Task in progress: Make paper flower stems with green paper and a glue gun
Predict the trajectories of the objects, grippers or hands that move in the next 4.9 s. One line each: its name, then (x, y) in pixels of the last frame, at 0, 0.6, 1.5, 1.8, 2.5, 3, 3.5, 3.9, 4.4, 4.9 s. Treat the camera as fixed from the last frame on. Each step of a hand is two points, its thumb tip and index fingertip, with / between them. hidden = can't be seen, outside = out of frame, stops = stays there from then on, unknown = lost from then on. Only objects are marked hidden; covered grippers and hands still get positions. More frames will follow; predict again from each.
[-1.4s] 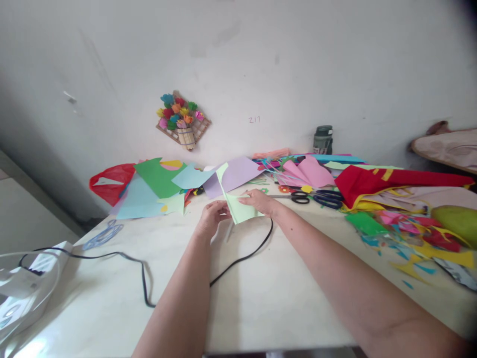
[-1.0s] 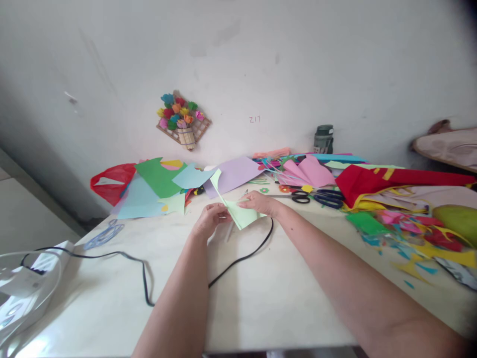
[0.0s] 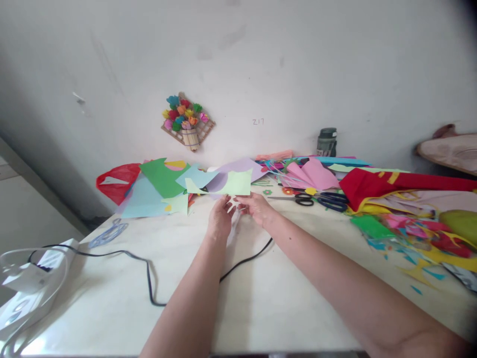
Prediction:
right hand: (237, 199)/(237, 196) (240, 195)/(242, 197) (254, 185)/(252, 189) (249, 188)/(245, 192) (239, 196)/(241, 199) (241, 196)/(240, 198) (243, 196)/(244, 197) (243, 196)/(244, 197) (246, 195)/(246, 197) (249, 194)/(248, 195)

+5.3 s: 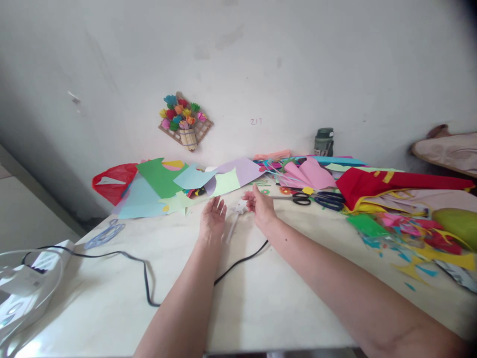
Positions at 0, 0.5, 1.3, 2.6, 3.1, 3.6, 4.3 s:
light green paper cutout: (223, 185) (238, 185) (244, 186) (243, 187) (245, 182) (251, 178) (252, 181)
left hand: (215, 200)/(213, 199) (225, 199)/(225, 199) (227, 200)/(227, 199) (221, 200)/(222, 202) (199, 200)/(204, 209) (217, 195)/(217, 207) (216, 194)/(219, 199)
right hand: (254, 183)/(247, 194) (235, 192)/(234, 199) (238, 193)/(237, 199) (238, 194)/(237, 205) (242, 190)/(242, 200) (250, 185)/(249, 195) (249, 186)/(249, 196)

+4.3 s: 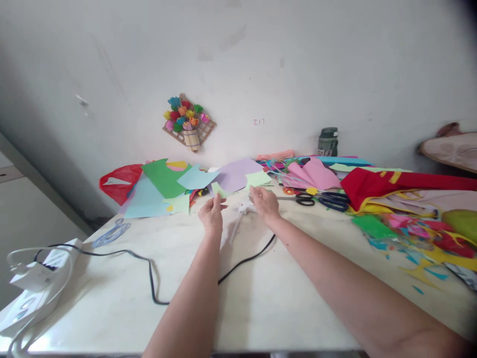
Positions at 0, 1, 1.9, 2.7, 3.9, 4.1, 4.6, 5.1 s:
light green paper cutout: (255, 181) (258, 172) (240, 175) (262, 174) (257, 178) (257, 177) (265, 175) (265, 177)
left hand: (219, 195)/(223, 200) (238, 199)/(237, 207) (227, 197)/(225, 206) (237, 201)/(235, 208) (238, 203)/(238, 206) (238, 203)/(238, 207) (234, 202)/(231, 209) (236, 202)/(237, 202)
right hand: (253, 186)/(252, 197) (257, 182)/(258, 187) (279, 177)/(272, 185) (241, 193)/(245, 200) (244, 193)/(246, 202) (242, 195)/(243, 205) (248, 190)/(248, 200) (248, 189)/(247, 201)

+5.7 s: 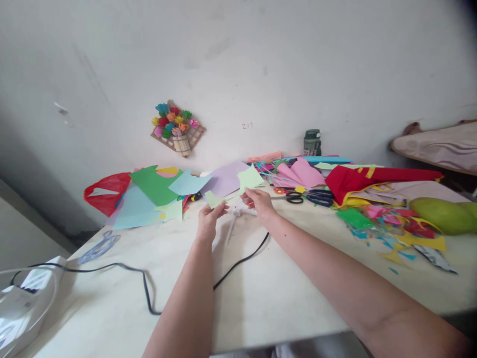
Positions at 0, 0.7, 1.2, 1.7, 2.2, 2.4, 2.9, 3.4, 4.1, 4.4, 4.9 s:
light green paper cutout: (247, 179) (240, 186) (237, 190) (236, 190) (231, 192) (230, 193) (226, 193) (220, 195) (216, 196) (225, 195) (215, 199)
left hand: (223, 204)/(225, 204) (225, 202)/(226, 204) (224, 201)/(224, 209) (224, 201)/(225, 209) (222, 202)/(223, 209) (222, 202)/(221, 210) (219, 202)/(218, 210) (207, 199)/(210, 209) (199, 200)/(202, 208) (208, 201)/(212, 207) (198, 201)/(201, 204)
right hand: (245, 189)/(245, 195) (235, 196)/(235, 202) (235, 196)/(238, 205) (235, 197)/(236, 205) (235, 199)/(237, 205) (234, 200)/(234, 205) (236, 199)/(238, 206) (233, 203)/(230, 198) (239, 201)/(237, 205) (229, 205)/(226, 209) (226, 224)/(229, 230)

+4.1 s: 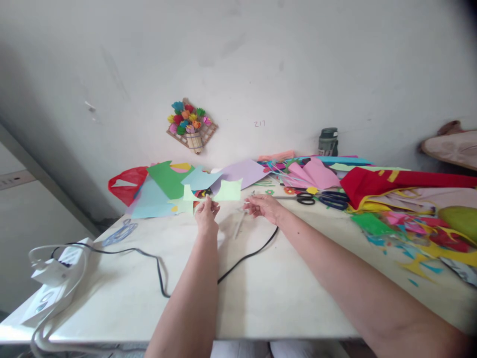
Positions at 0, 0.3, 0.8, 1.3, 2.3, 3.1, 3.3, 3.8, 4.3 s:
light green paper cutout: (226, 192) (235, 191) (225, 195) (231, 207) (240, 209) (241, 208) (242, 209) (244, 203) (245, 203)
left hand: (210, 195)/(212, 202) (218, 196)/(221, 202) (209, 195)/(211, 199) (215, 195)/(217, 199) (232, 201)/(231, 203) (231, 203)/(229, 205) (223, 199)/(222, 203) (231, 201)/(230, 208) (236, 206)/(235, 209)
right hand: (248, 198)/(246, 202) (239, 202)/(235, 205) (235, 220)/(238, 226) (281, 169)/(258, 179) (245, 193)/(239, 205) (244, 194)/(239, 204) (246, 193)/(241, 204) (249, 190)/(243, 199) (247, 192)/(242, 199)

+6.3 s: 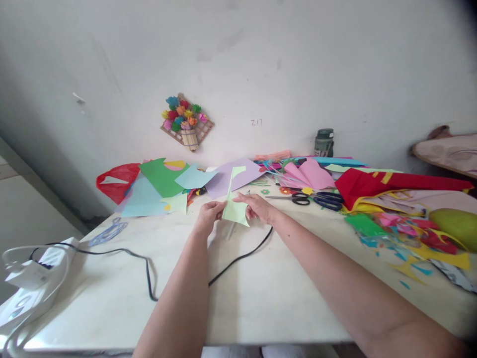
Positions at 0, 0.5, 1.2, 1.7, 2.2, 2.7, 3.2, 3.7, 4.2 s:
light green paper cutout: (233, 210) (209, 203) (200, 196) stops
left hand: (225, 203)/(222, 211) (203, 204)/(203, 209) (232, 197)/(236, 206) (239, 204)/(240, 210) (241, 206)/(236, 214) (232, 201)/(227, 213) (239, 208)/(239, 215) (243, 211)/(238, 218) (232, 198)/(228, 209)
right hand: (239, 193)/(232, 201) (245, 190)/(239, 193) (235, 201)/(237, 191) (238, 205)/(239, 184) (235, 211)/(236, 186) (233, 216)/(235, 187) (236, 213)/(236, 188) (238, 219)/(237, 186) (229, 218)/(227, 187)

